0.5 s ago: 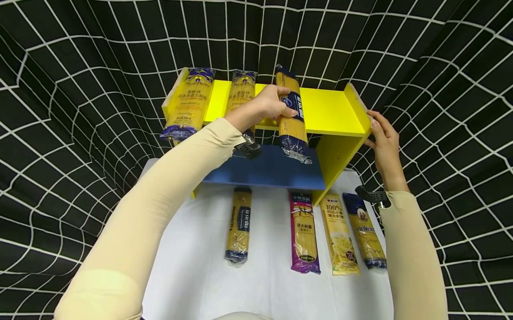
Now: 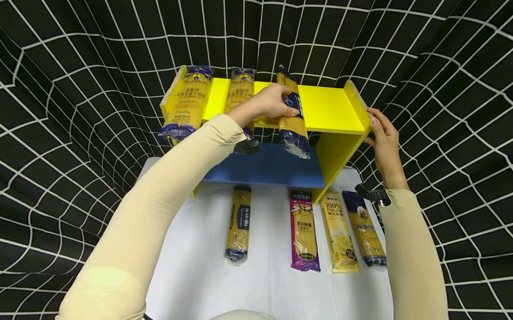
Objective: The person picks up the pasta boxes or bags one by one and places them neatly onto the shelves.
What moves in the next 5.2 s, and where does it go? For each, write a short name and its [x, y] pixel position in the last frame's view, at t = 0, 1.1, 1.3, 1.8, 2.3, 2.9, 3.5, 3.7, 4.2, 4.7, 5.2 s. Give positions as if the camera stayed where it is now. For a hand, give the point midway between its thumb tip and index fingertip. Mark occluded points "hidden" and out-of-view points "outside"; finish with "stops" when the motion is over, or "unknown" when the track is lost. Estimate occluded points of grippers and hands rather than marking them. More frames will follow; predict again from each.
left hand: [299, 101] [305, 96] [316, 110] [289, 207] [255, 220] [242, 221] [246, 218] stops

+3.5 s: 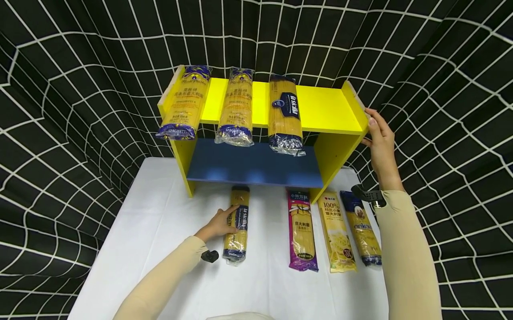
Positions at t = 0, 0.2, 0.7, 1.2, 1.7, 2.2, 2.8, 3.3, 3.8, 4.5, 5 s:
La Sicilia tagliatelle bag with blue label: [237, 224] [237, 224] [237, 223] [237, 223] [237, 223] [238, 224] [237, 224] [240, 226] [252, 229] [268, 235] [281, 229]
left hand: [244, 218] [244, 218] [244, 218] [244, 218] [245, 218] [246, 218] [243, 218] [246, 220] [258, 224] [275, 229] [286, 222]

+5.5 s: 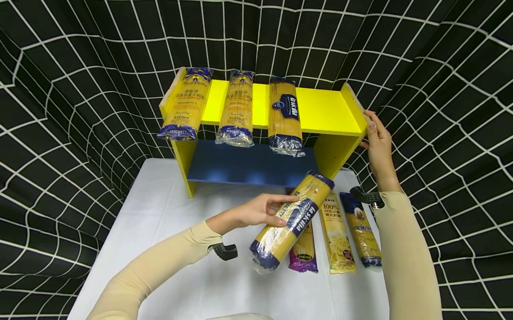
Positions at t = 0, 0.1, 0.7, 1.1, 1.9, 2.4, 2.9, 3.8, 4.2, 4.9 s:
La Sicilia tagliatelle bag with blue label: [293, 220] [295, 220] [310, 211] [316, 207] [338, 165] [330, 122] [335, 114] [332, 121] [327, 124] [327, 123]
left hand: [297, 212] [298, 210] [312, 198] [320, 191] [343, 149] [337, 106] [341, 98] [339, 116] [334, 115] [336, 137]

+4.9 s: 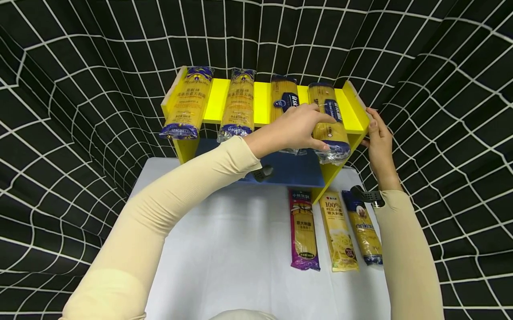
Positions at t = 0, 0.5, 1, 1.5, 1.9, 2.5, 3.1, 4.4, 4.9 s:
La Sicilia tagliatelle bag with blue label: [329, 121] [328, 121] [330, 120] [337, 118] [341, 117] [344, 115] stops
left hand: [338, 135] [335, 138] [337, 137] [345, 134] [349, 131] [353, 128] [356, 127] [351, 171] [281, 272]

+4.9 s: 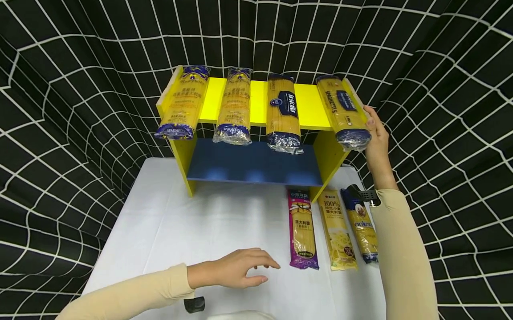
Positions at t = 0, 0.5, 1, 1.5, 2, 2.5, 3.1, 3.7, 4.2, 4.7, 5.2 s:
left hand: [278, 272] [220, 208] [146, 123] [164, 102] stops
right hand: [373, 112] [372, 111] [373, 111] [373, 111] [368, 127] [326, 194] [306, 222] [305, 221] stops

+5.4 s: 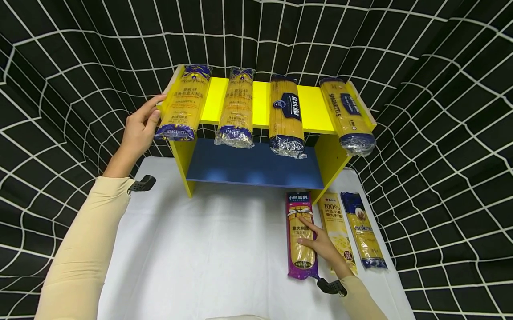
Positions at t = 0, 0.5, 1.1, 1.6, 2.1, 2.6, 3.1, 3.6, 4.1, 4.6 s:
pink and purple spaghetti bag: [301, 235] [293, 237] [275, 238] [269, 226] [257, 208] [237, 190] [217, 184] [211, 183] stops
right hand: [304, 228] [294, 232] [278, 235] [272, 223] [261, 204] [241, 186] [221, 178] [215, 178] [215, 179] [221, 196]

